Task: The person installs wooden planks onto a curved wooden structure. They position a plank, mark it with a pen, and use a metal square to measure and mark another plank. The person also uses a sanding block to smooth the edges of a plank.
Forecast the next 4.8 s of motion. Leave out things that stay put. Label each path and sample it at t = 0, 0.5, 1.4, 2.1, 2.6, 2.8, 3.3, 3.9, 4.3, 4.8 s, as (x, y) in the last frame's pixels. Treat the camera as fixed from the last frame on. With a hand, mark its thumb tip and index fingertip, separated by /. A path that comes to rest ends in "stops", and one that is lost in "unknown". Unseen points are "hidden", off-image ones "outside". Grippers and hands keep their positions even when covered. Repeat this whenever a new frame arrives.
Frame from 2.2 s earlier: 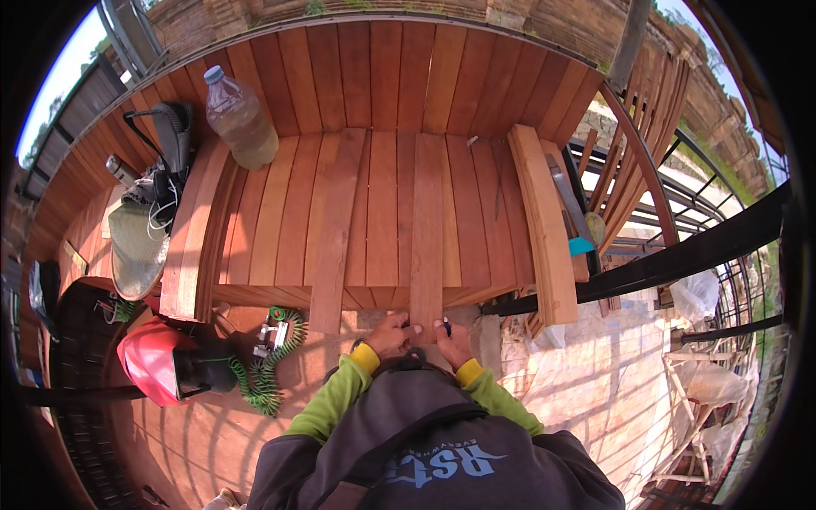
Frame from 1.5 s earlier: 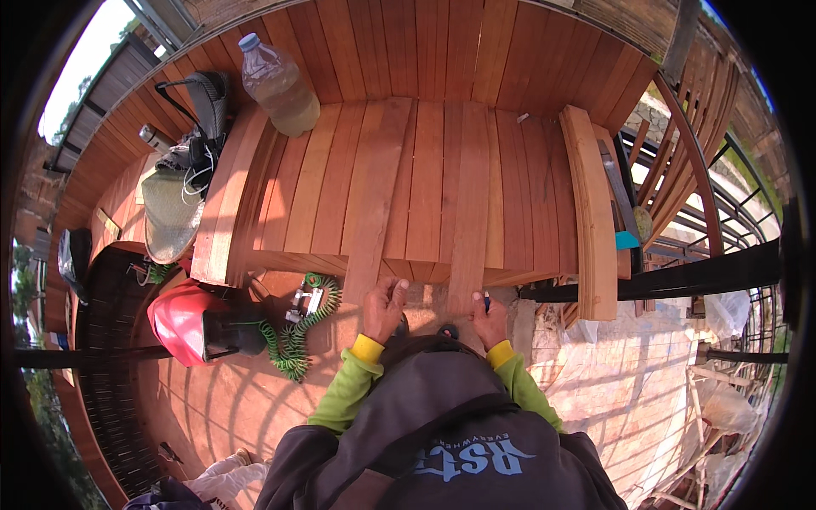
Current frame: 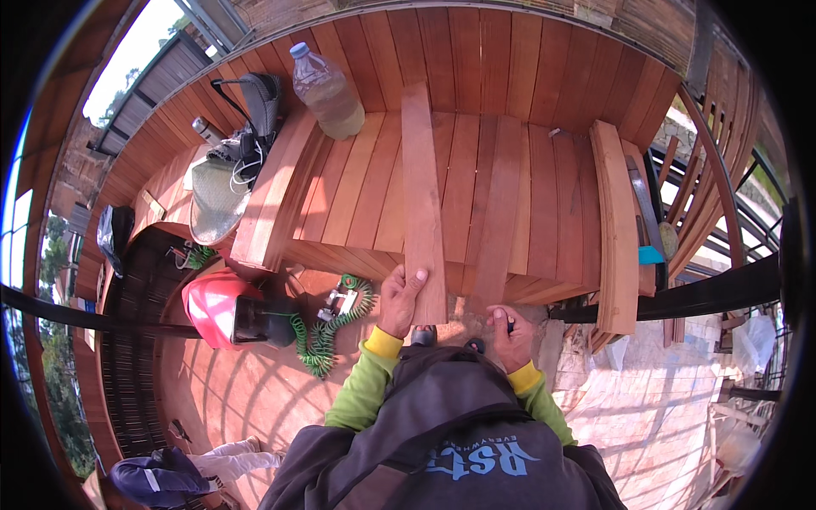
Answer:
reddish wooden plank: (422, 198) (474, 220) (502, 211) (496, 205) (496, 209) (496, 211) (491, 211) stops
blue marking pen: (509, 325) (499, 337) (509, 322) (503, 310) (496, 313) (493, 323) stops
left hand: (422, 268)/(426, 269) (469, 295)/(467, 293) (492, 271)/(492, 271) (481, 262)/(479, 262) (469, 280)/(466, 290) (471, 280)/(468, 290) (469, 283)/(457, 288) stops
right hand: (498, 311)/(491, 309) (487, 329)/(483, 326) (499, 311)/(494, 323) (491, 301)/(487, 308) (485, 304)/(482, 303) (482, 313)/(483, 311) (476, 312)/(488, 317) stops

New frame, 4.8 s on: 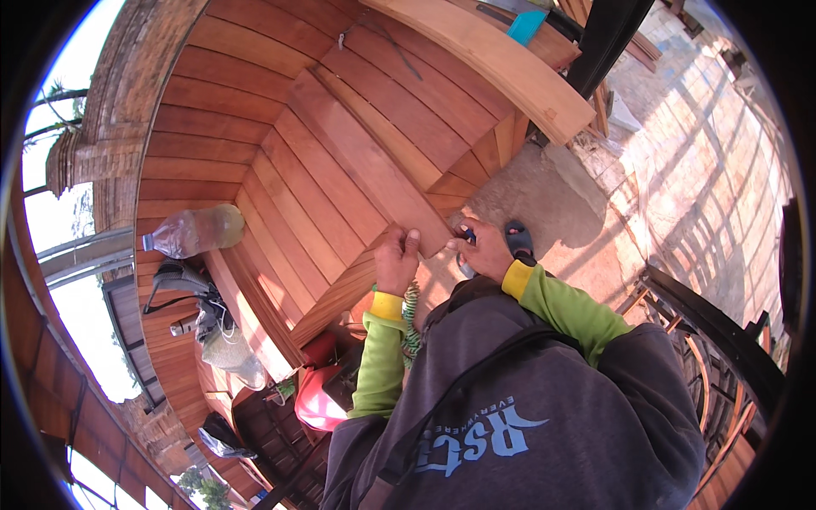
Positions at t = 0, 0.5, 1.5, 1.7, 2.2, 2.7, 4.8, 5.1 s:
left hand: (415, 231)/(410, 243) (416, 231)/(410, 243) (419, 231)/(411, 243) (418, 230)/(412, 242) (417, 217)/(407, 231) (405, 197)/(402, 222) (321, 93)/(305, 117) (320, 92)/(305, 115)
right hand: (446, 244)/(458, 235) (449, 244)/(457, 235) (450, 245)/(459, 235) (452, 244)/(461, 233) (455, 241)/(461, 235) (453, 243)/(461, 236) (454, 250)/(467, 253) (454, 249)/(467, 253)

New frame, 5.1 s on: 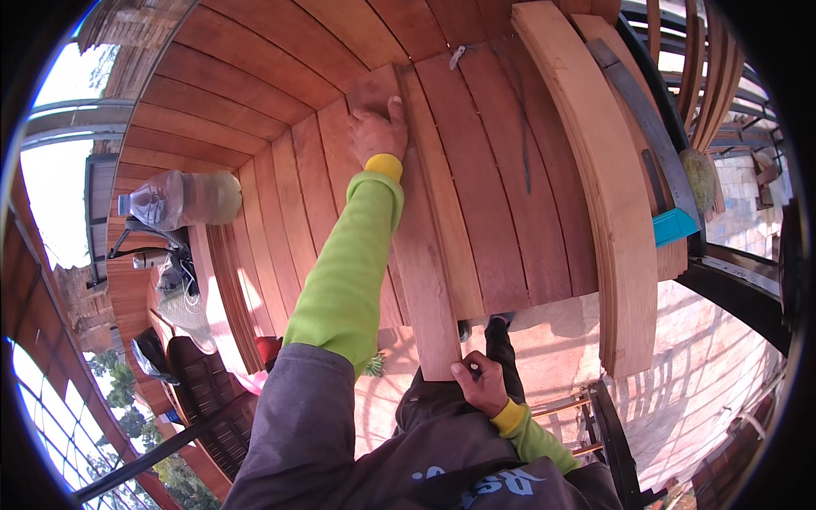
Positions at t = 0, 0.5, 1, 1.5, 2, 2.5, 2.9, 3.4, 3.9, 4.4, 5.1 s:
reddish wooden plank: (414, 232) (413, 261) (417, 260) (419, 233) (423, 222) (425, 226) (425, 224) (421, 233) (418, 230) (414, 237) (388, 242)
blue marking pen: (473, 370) (473, 379) (470, 382) (474, 377) (487, 258) (415, 70) (404, 67) (444, 228) hidden hidden (487, 336)
left hand: (397, 100)/(363, 114) (387, 84)/(351, 102) (411, 82)/(368, 83) (409, 95)/(364, 109) (411, 94)/(372, 113) (412, 97)/(374, 114) (405, 97)/(374, 115) (393, 96)/(367, 116) (392, 95)/(363, 116) (392, 91)/(356, 114) (381, 81)/(346, 101)
right hand: (454, 367)/(463, 371) (454, 377)/(461, 375) (452, 375)/(456, 362) (456, 370)/(459, 361) (484, 273)/(480, 254) (419, 68)/(421, 68) (413, 64)/(414, 64) (454, 231)/(455, 229) (421, 111)/(422, 109) (414, 115)/(412, 111) (495, 349)/(498, 330)

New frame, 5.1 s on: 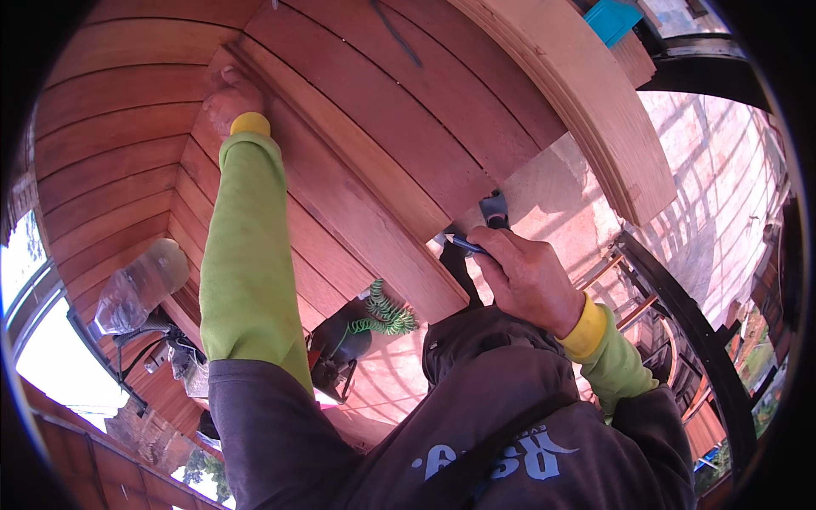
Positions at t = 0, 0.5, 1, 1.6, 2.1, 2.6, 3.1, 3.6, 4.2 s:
reddish wooden plank: (330, 204) (323, 205) (323, 204) (346, 183) (377, 169) (379, 165) (377, 173) stops
blue marking pen: (465, 245) (391, 214) (404, 225) (405, 217) (255, 55) (271, 71) (239, 42) stops
left hand: (231, 67)/(213, 106) (226, 66)/(208, 102) (225, 66)/(208, 104) (237, 65)/(221, 107) (249, 69)/(237, 102) stops
right hand: (483, 256)/(474, 233) (418, 227)/(408, 216) (435, 243)/(421, 228) (427, 232)/(416, 216) (261, 52)/(265, 49) (283, 59)/(283, 60) (244, 35)/(246, 34) (353, 139)/(352, 135) (245, 35)/(248, 34)

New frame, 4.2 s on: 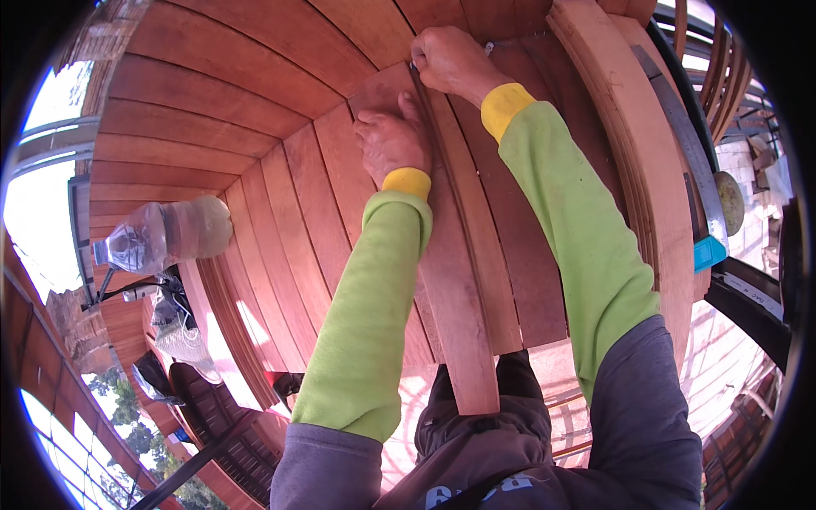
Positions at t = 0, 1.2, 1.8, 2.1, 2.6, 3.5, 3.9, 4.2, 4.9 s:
reddish wooden plank: (445, 249) (443, 248) (431, 262) (432, 259) (408, 246) (368, 300) stops
reddish wooden plank: hidden hidden hidden hidden (451, 220) (446, 272) (382, 305) (287, 370) (212, 322)
blue marking pen: (414, 65) hidden hidden (528, 425) (543, 420) (481, 440) (469, 448) (480, 396) (473, 240)
left hand: (405, 99)/(374, 123) (407, 100)/(373, 124) (404, 90)/(357, 119) (408, 85)/(353, 115) (388, 112)/(345, 100) (402, 334)/(424, 322) (431, 385)/(395, 351) (352, 434)/(316, 422) (238, 361)/(221, 356)
right hand: (423, 65)/(425, 64) (421, 63)/(421, 63) (488, 268)/(486, 261) (536, 431)/(536, 420) (535, 413)/(535, 408) (449, 438)/(472, 437) (452, 454)/(463, 441) (463, 396)/(462, 384) (465, 244)/(466, 229)

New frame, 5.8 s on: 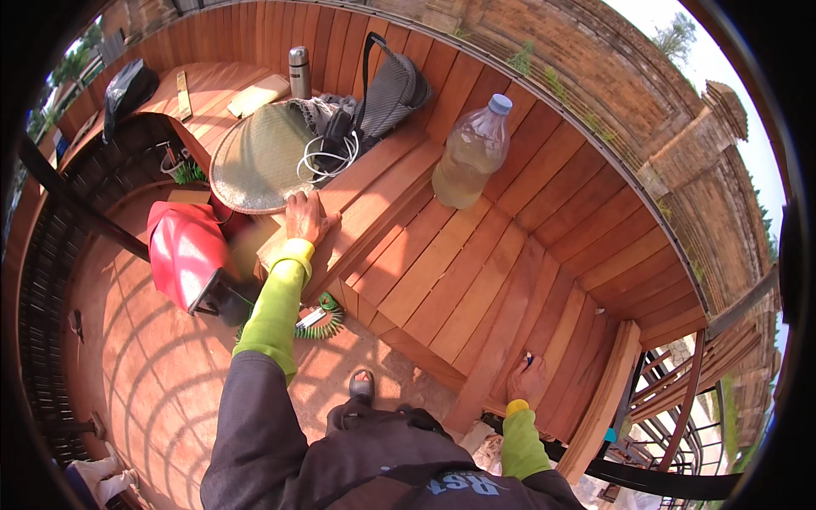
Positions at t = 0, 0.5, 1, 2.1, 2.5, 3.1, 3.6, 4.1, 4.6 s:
left hand: (335, 216)/(314, 200) (335, 351)/(301, 335) (350, 494)/(349, 501) (336, 496)/(338, 497) (352, 499)/(356, 502) (369, 506)/(372, 508) (364, 508)/outside (356, 506)/(354, 507) outside
right hand: (525, 360)/(532, 355) (523, 357)/(528, 348) (512, 358)/(513, 346) (522, 360)/(526, 348) (531, 335)/(531, 323) (501, 325)/(499, 313) (512, 332)/(511, 321) (516, 338)/(516, 327) (520, 340)/(521, 329)

